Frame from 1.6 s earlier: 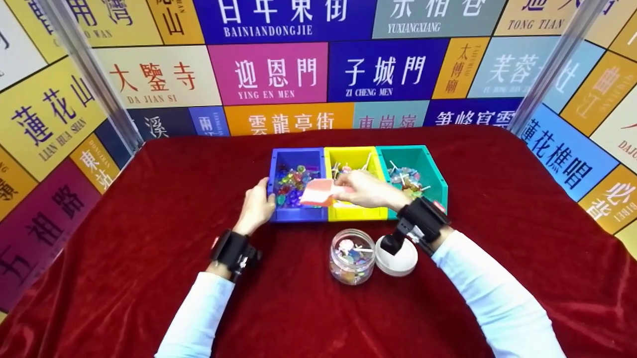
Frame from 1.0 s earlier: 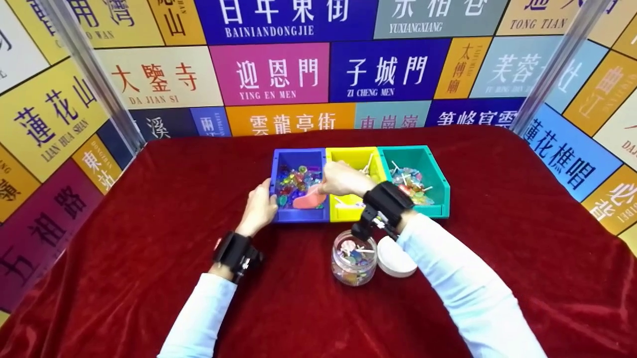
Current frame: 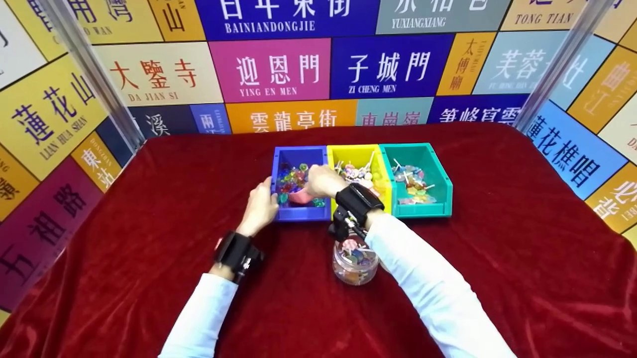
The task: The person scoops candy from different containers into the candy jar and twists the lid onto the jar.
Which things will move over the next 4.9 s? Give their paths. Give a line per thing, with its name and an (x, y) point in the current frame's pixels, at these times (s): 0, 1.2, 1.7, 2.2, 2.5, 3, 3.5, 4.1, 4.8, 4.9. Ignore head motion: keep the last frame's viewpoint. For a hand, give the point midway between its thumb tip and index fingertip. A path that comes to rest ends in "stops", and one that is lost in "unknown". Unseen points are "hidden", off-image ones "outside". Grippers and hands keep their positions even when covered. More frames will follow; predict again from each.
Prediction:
pink plastic scoop: (303, 195) (299, 187) (299, 184) (301, 182) (301, 181) (300, 179) (309, 168) (329, 166) (374, 205) (378, 211)
bunch of purple candies: hidden hidden (293, 181) (294, 179) (293, 178) (290, 178) (297, 166) (320, 165) (363, 205) (367, 212)
right hand: (310, 187) (308, 186) (307, 180) (309, 179) (317, 184) (316, 180) (328, 173) (350, 173) (399, 208) (402, 213)

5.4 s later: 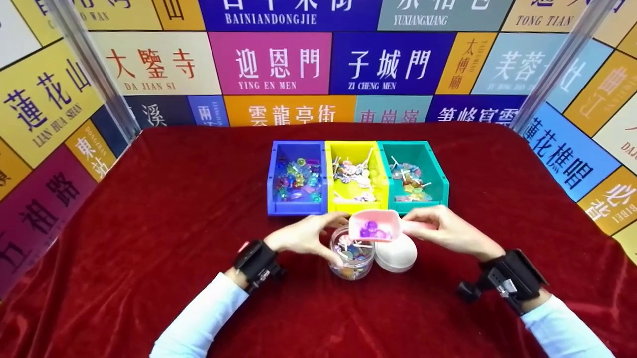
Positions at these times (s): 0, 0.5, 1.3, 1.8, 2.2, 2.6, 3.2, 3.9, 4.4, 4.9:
pink plastic scoop: (382, 226) (384, 225) (382, 231) (384, 227) (383, 224) (385, 200) (368, 183) (366, 192) stops
bunch of purple candies: (372, 231) (375, 230) (347, 243) stops
left hand: (354, 232) (355, 242) (354, 243) (354, 243) (354, 242) (339, 206) (287, 169) (278, 173) stops
right hand: (407, 226) (408, 228) (407, 231) (410, 229) (408, 226) (406, 201) (386, 182) (382, 176) stops

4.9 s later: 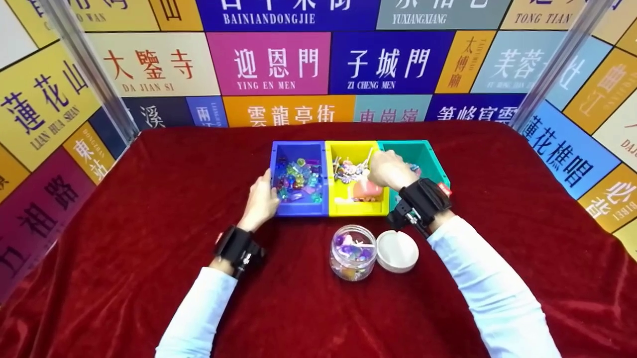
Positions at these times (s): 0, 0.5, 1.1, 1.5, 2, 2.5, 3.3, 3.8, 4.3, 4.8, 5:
pink plastic scoop: (367, 190) (363, 187) (356, 185) (356, 186) (355, 186) (354, 185) (349, 181) (348, 177) (349, 176) (360, 171) (361, 171)
right hand: (383, 172) (383, 175) (373, 180) (369, 184) (371, 184) (372, 186) (365, 183) (359, 173) (359, 169) (365, 164) (367, 165)

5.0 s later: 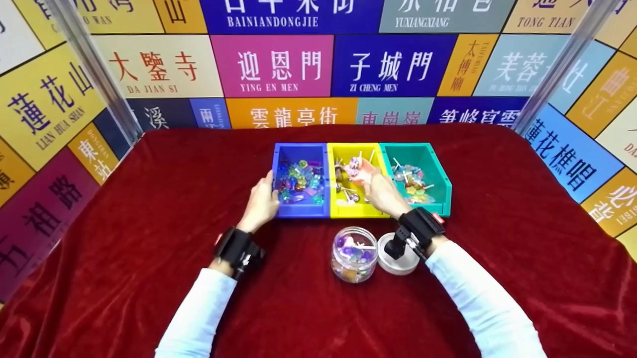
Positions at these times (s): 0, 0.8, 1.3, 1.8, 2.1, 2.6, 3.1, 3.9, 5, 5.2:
pink plastic scoop: (363, 173) (368, 166) (375, 182) (387, 210) (390, 226) (392, 233) (391, 233) (388, 233) (396, 211) (403, 193)
bunch of swirl lollipops: (355, 165) (357, 156) (358, 172) (364, 202) (368, 224) (369, 235) (366, 244) (354, 246) stops
left hand: (281, 176) (300, 172) (339, 206) (350, 232) (354, 238) (357, 244) (357, 244) (356, 243) (352, 234) (341, 212)
right hand: (369, 167) (384, 173) (395, 190) (408, 216) (415, 229) (418, 232) (416, 232) (411, 230) (422, 208) (428, 195)

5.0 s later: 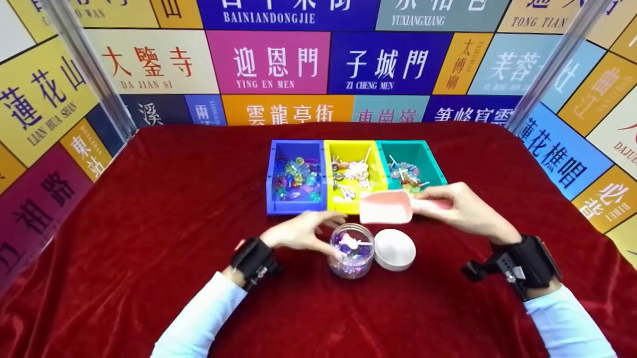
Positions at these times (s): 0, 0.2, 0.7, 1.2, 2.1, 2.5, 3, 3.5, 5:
pink plastic scoop: (392, 207) (399, 190) (422, 179) (426, 190) (416, 183) (410, 181) (407, 179) stops
left hand: (349, 230) (338, 208) (293, 175) (276, 174) stops
right hand: (418, 204) (424, 191) (441, 178) (447, 186) (436, 176) (428, 176) (422, 178) (423, 178) (416, 178)

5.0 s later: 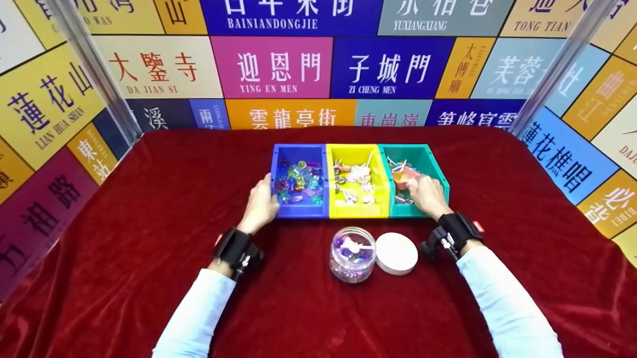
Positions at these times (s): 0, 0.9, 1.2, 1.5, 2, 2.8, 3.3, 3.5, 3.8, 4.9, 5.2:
pink plastic scoop: (407, 180) (415, 179) (418, 177) (421, 177) (408, 184) (390, 225) (384, 235) (381, 236) (381, 236) (395, 215) (413, 182)
bunch of orange and yellow lollipops: (402, 177) (412, 179) (415, 177) (418, 177) (404, 184) (381, 229) (377, 237) (374, 240) (357, 246) stops
left hand: (279, 180) (280, 180) (287, 174) (306, 175) (342, 207) (353, 241) stops
right hand: (418, 182) (429, 181) (432, 182) (436, 182) (427, 193) (415, 224) (410, 231) (406, 232) (404, 232) (422, 214) (436, 190)

